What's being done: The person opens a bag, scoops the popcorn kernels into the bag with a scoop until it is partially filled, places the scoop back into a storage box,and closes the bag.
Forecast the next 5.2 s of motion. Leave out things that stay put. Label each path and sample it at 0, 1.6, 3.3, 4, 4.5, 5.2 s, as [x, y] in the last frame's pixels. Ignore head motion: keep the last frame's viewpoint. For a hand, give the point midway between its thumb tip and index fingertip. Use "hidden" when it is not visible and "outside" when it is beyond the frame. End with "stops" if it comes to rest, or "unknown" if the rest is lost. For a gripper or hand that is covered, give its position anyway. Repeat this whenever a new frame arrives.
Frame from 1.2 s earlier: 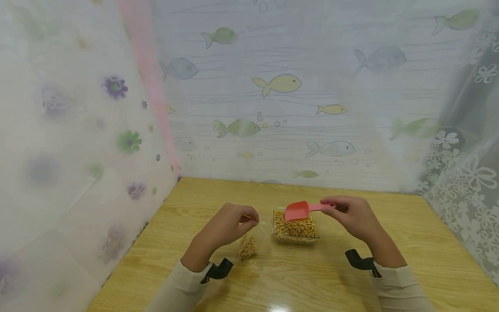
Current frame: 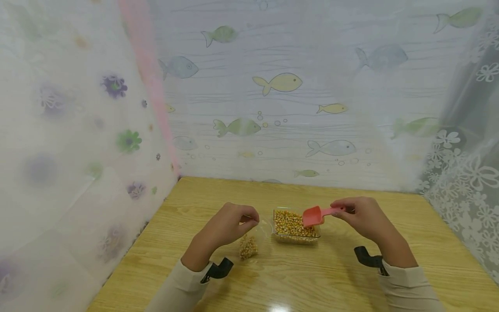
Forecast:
pink plastic scoop: [317, 215] [300, 216] [297, 216] [298, 214] [302, 212] [304, 206]
right hand: [329, 211] [314, 212] [313, 213] [316, 212] [321, 212] [324, 206]

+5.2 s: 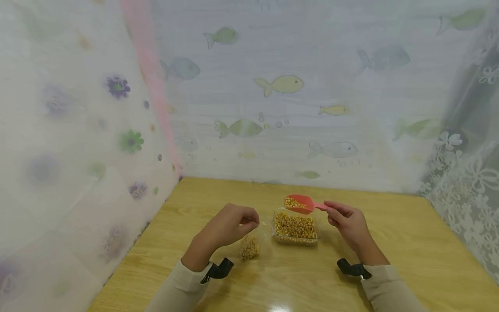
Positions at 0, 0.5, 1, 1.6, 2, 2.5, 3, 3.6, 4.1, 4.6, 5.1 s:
pink plastic scoop: [303, 205] [296, 209] [286, 218] [280, 221] [276, 223] [275, 224] [275, 223] [275, 220] [286, 213] [297, 211] [308, 212]
right hand: [323, 206] [316, 208] [308, 212] [300, 215] [295, 217] [290, 219] [289, 218] [290, 216] [304, 207] [312, 206] [319, 207]

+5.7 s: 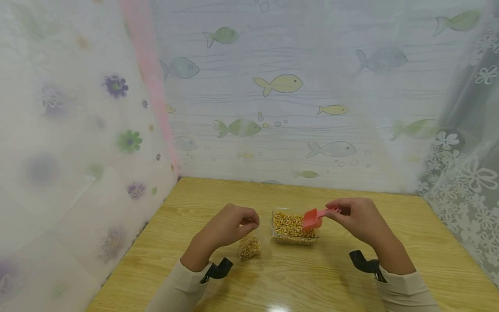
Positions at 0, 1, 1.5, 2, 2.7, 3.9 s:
pink plastic scoop: [316, 218] [312, 218] [308, 218] [303, 219] [299, 219] [298, 219]
right hand: [322, 211] [321, 213] [321, 214] [317, 216] [311, 218] [311, 218]

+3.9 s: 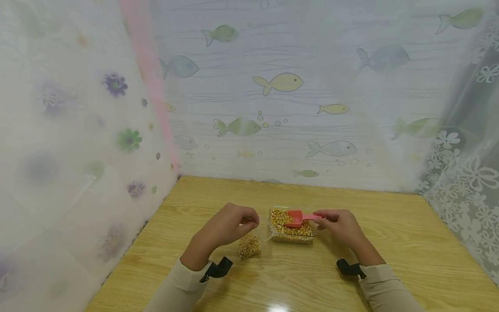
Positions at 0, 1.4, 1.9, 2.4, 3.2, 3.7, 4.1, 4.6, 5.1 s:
pink plastic scoop: [298, 218] [298, 216] [298, 215] [299, 215] [299, 212] [298, 212] [297, 211] [291, 214] [285, 218]

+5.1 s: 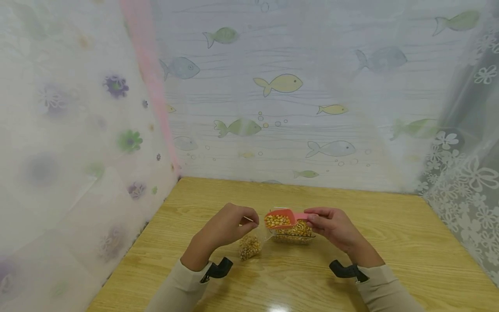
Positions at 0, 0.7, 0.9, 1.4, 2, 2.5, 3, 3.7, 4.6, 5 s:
pink plastic scoop: [285, 218] [277, 223] stops
right hand: [305, 215] [295, 216] [293, 217] [290, 216] [288, 217] [288, 216] [289, 216] [284, 221] stops

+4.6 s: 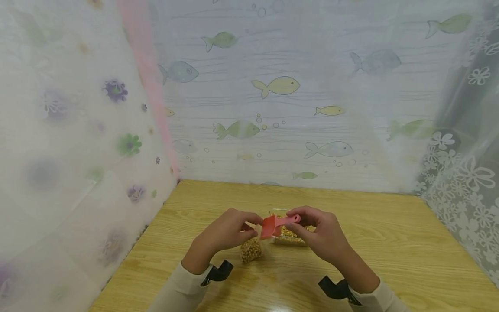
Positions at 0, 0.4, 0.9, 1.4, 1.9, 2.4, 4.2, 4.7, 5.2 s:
pink plastic scoop: [274, 225] [274, 224] [270, 229] [272, 229] [281, 220] [294, 219] [302, 232] [300, 232] [298, 232]
clear plastic bag with kernels: [252, 247] [252, 246] [249, 246] [247, 243] [246, 241] [239, 238] [243, 246] stops
right hand: [284, 222] [284, 223] [284, 229] [289, 231] [299, 221] [310, 220] [315, 232] [312, 230] [310, 232]

